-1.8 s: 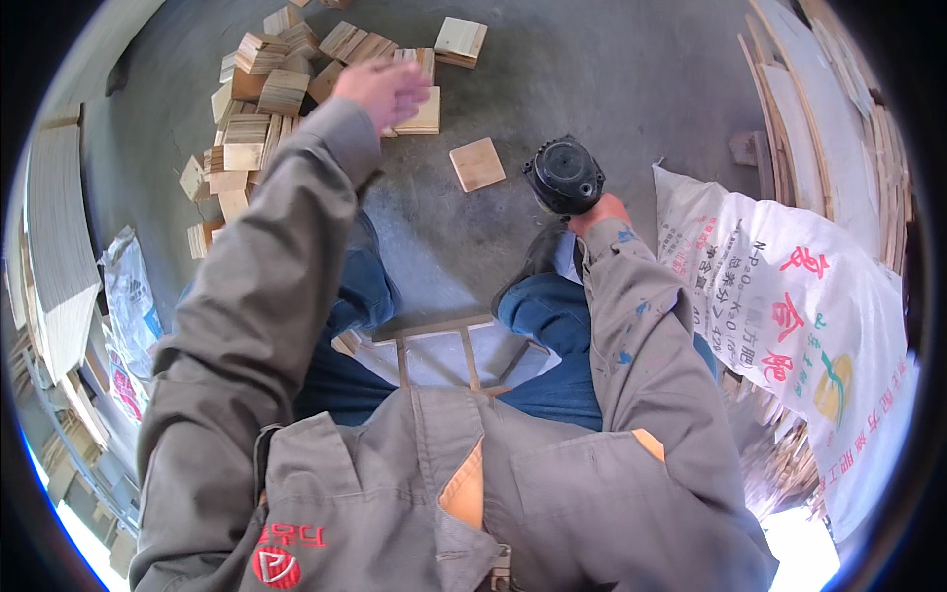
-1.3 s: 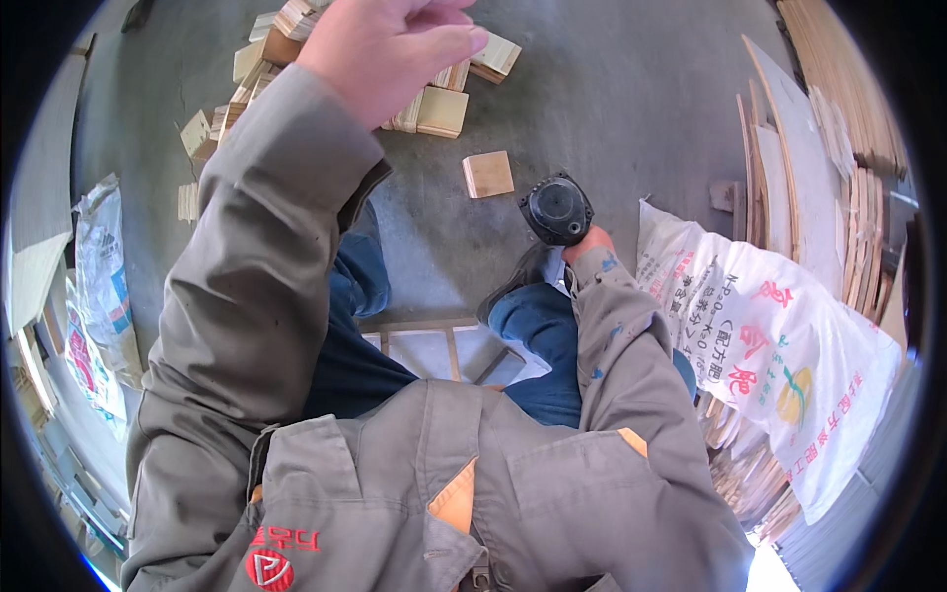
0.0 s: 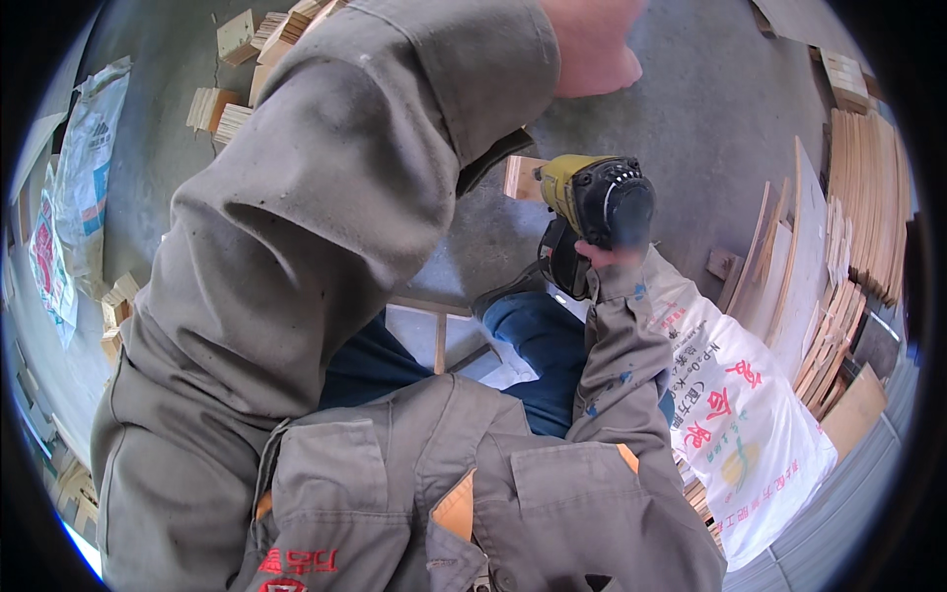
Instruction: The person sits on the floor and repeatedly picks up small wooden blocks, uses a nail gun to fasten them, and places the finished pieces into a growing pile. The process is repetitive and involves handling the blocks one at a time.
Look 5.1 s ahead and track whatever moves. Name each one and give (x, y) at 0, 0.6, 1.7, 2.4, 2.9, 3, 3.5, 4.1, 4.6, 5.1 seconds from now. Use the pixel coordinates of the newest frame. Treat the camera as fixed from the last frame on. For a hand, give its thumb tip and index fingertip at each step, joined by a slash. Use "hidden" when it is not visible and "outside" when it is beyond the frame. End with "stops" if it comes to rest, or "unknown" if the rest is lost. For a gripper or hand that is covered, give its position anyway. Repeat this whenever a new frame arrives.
black and yellow nail gun: (595, 204) hidden (593, 209) (618, 235) (599, 225) (600, 225) (590, 228) stops
tan plywood block: (522, 178) (522, 178) (522, 178) (522, 178) (522, 178) (522, 178) (522, 178) (525, 175) (515, 189) (515, 160)
left hand: (615, 55)/(592, 31) (622, 62)/(597, 36) (612, 76)/(593, 48) (618, 96)/(606, 61) (542, 123)/(553, 84) (513, 141)/(526, 108) (495, 194)/(528, 152) (503, 183)/(525, 147) (512, 171)/(500, 182) (507, 140)/(493, 155)

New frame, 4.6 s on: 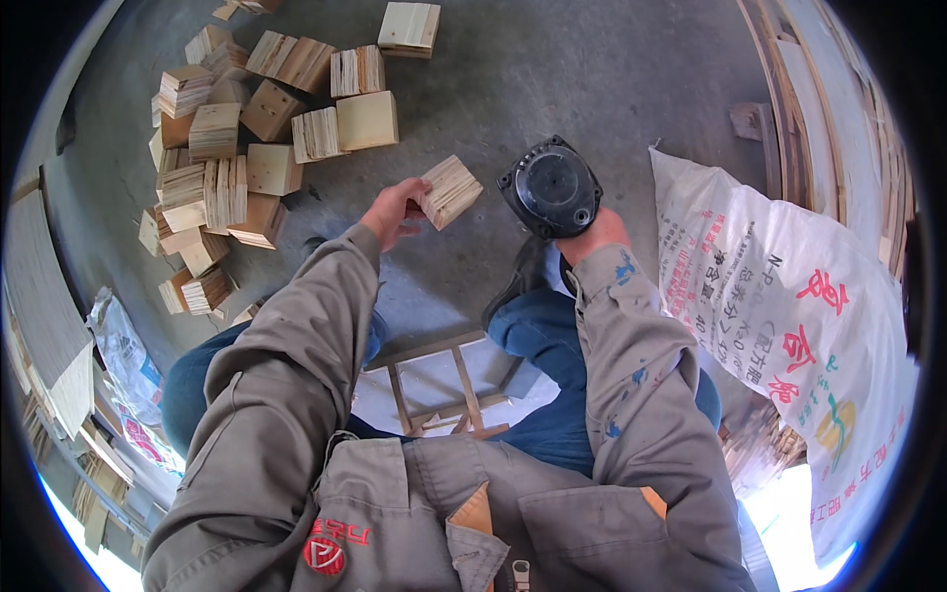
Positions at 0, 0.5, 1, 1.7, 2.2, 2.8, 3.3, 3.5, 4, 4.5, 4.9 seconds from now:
black and yellow nail gun: (552, 189) (555, 185) (556, 183) (537, 170) (544, 175) (571, 170) (516, 154) stops
tan plywood block: (447, 192) (425, 165) (438, 168) (409, 201) stops
left hand: (425, 182)/(431, 193) (397, 157)/(408, 172) (420, 169)/(418, 166) (353, 90)/(358, 82) (281, 208)/(255, 132) (253, 166)/(225, 90) (184, 191)/(169, 140) (155, 225)/(155, 184) (160, 228)/(159, 192) (170, 225)/(163, 193) (213, 203)/(200, 149)
right hand: (566, 227)/(572, 219) (570, 226)/(573, 218) (568, 227)/(573, 215) (559, 222)/(566, 206) (558, 234)/(567, 211) (574, 227)/(572, 187) (524, 217)/(518, 162) (526, 214)/(522, 162) (527, 209)/(519, 161) (522, 209)/(520, 157) (518, 209)/(510, 156)

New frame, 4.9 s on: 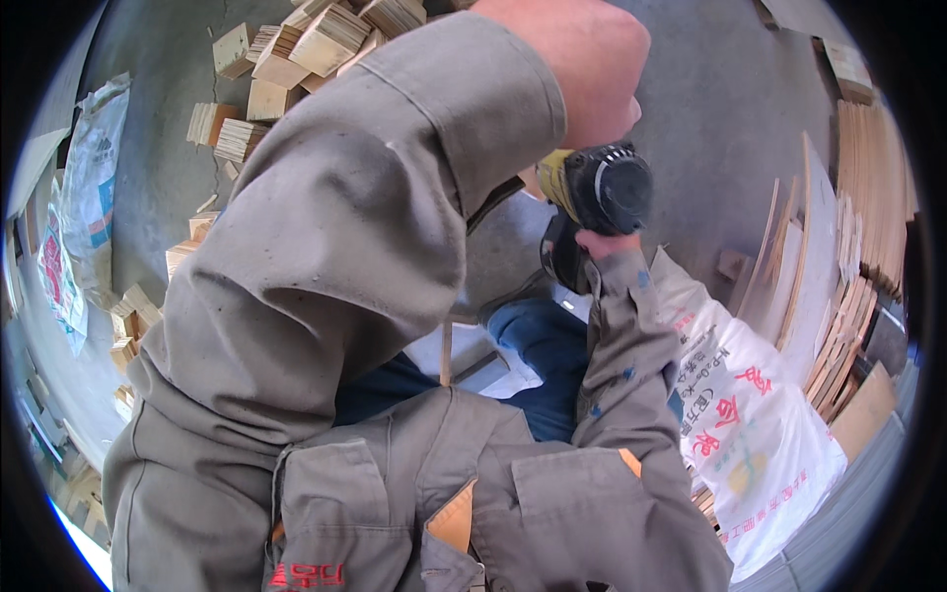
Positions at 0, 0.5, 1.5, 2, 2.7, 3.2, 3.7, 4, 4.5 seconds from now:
black and yellow nail gun: (595, 194) (596, 193) (631, 208) (622, 243) (610, 234) (601, 234) (596, 243) (597, 239) (612, 239)
tan plywood block: (531, 184) (531, 184) (531, 184) (531, 184) (531, 184) (550, 210) (541, 209) (551, 154) (342, 7)
left hand: (621, 107)/(600, 64) (625, 112)/(620, 57) (617, 102)/(603, 52) (604, 107)/(603, 53) (517, 200)/(531, 167) (519, 233)/(554, 190) (524, 223)/(552, 187) (532, 174)/(557, 121) (328, 32)/outside
right hand: (576, 236)/(588, 198) (579, 236)/(586, 203) (604, 251)/(621, 207) (606, 281)/(614, 273) (598, 267)/(601, 261) (600, 266)/(602, 264) (591, 269)/(595, 267) (591, 252)/(588, 245) (596, 264)/(600, 257)

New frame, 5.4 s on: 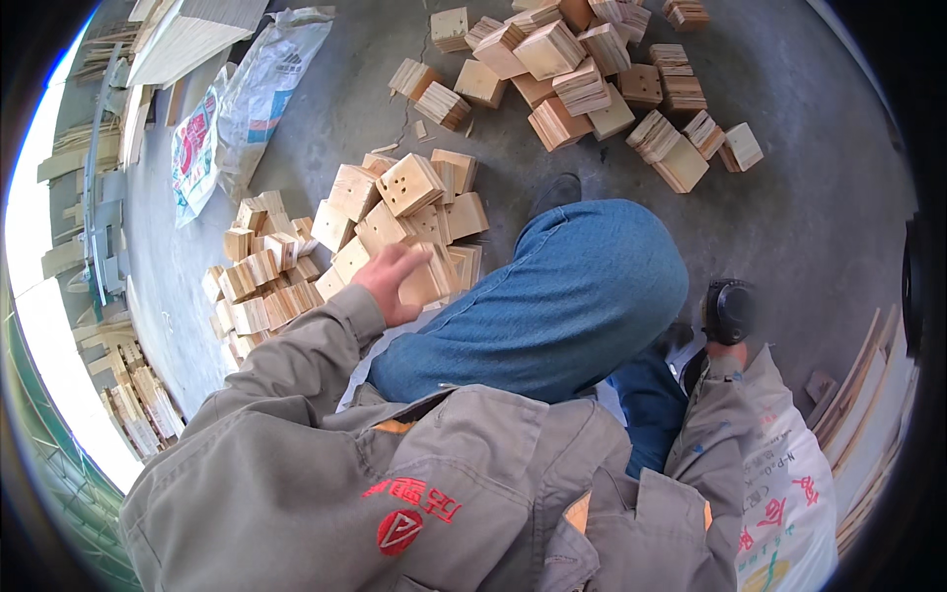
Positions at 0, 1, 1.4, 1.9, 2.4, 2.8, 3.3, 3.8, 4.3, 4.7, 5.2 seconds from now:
black and yellow nail gun: (728, 312) (730, 314) (724, 310) (722, 308) (713, 306) (714, 304) (702, 307) (710, 310) (722, 309) (728, 304) (729, 316)
tan plywood block: (423, 277) (412, 273) (403, 273) hidden hidden hidden hidden hidden hidden hidden hidden
pale plywood block: (681, 164) (681, 164) (681, 164) (681, 164) (681, 164) (681, 164) (683, 169) (680, 223) (692, 246) stops
left hand: (416, 305)/(428, 253) (402, 306)/(425, 289) (401, 302)/(421, 288) (458, 225)/(473, 198) (612, 112)/(643, 85) (663, 127)/(699, 105) (669, 174)/(703, 171) (676, 238)/(708, 234) (690, 165)/(695, 137) (753, 239)/(769, 188) (751, 211)/(765, 166)

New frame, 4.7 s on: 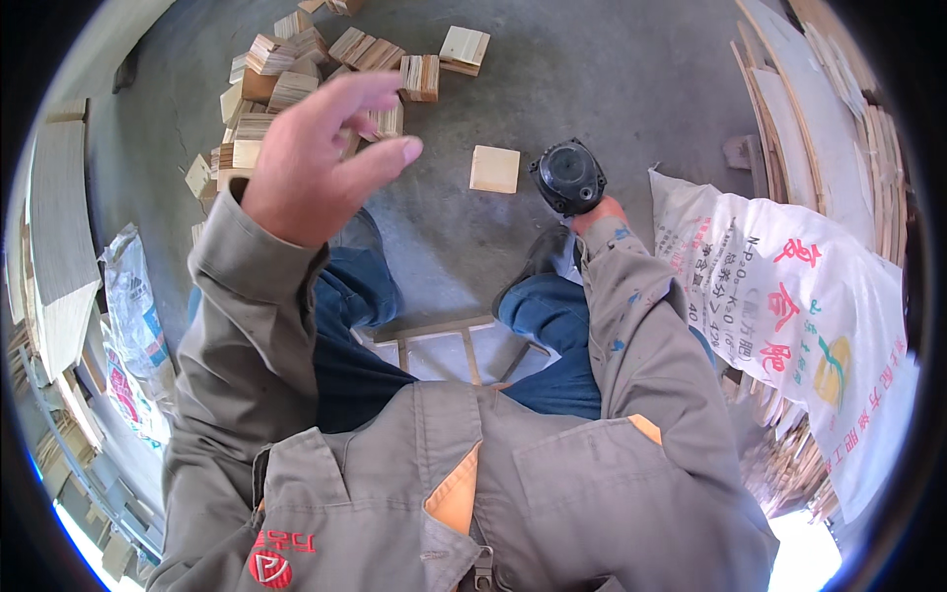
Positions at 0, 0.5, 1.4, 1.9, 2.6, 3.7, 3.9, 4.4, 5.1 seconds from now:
black and yellow nail gun: (568, 178) (584, 184) (565, 157) (601, 176) (584, 186) (575, 196) (575, 193) (578, 191) (571, 186)
pale plywood block: (494, 169) (494, 169) (494, 169) (494, 169) (494, 169) (499, 153) (493, 182) (474, 179) (479, 164)
left hand: (407, 145)/(396, 85) (406, 120)/(395, 67) (402, 107)/(391, 62) (400, 109)/(389, 66) (415, 174)/(411, 133) (485, 181)/(481, 146) (470, 169)/(465, 171) (454, 163)/(442, 174) (438, 141)/(434, 148)
right hand: (577, 218)/(583, 209) (583, 224)/(591, 212) (562, 208)/(556, 178) (594, 223)/(597, 195) (585, 228)/(592, 218) (582, 227)/(588, 224) (580, 224)/(588, 221) stops

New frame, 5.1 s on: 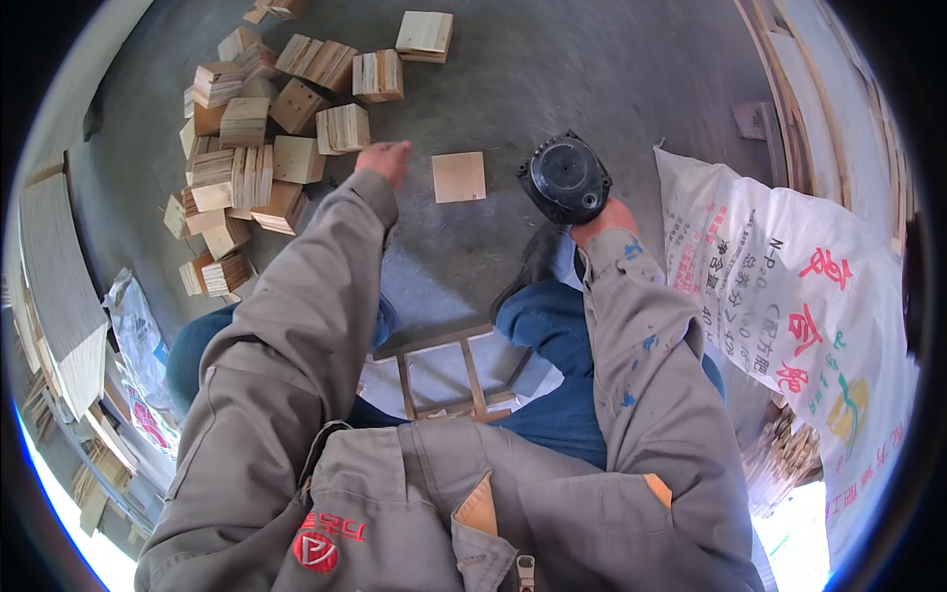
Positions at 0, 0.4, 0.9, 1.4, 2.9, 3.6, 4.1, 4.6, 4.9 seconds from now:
black and yellow nail gun: (565, 179) (560, 170) (554, 180) (571, 174) (581, 182) (559, 173) (546, 179) (555, 180) (554, 172)
pale plywood block: (459, 176) (459, 176) (459, 176) (459, 176) (459, 176) (459, 176) (459, 176) (469, 144) (384, 147)
left hand: (410, 142)/(408, 149) (349, 78)/(358, 66) (309, 167)/(290, 107) (304, 137)/(285, 82) (290, 133)/(273, 83) (382, 199)/(368, 148) (459, 188)/(446, 119) (458, 176)/(447, 109) (372, 161)/(364, 109)
right hand: (582, 224)/(586, 211) (580, 214)/(586, 206) (574, 225)/(580, 211) (581, 232)/(578, 190) (588, 232)/(597, 215) (574, 215)/(580, 208) stops

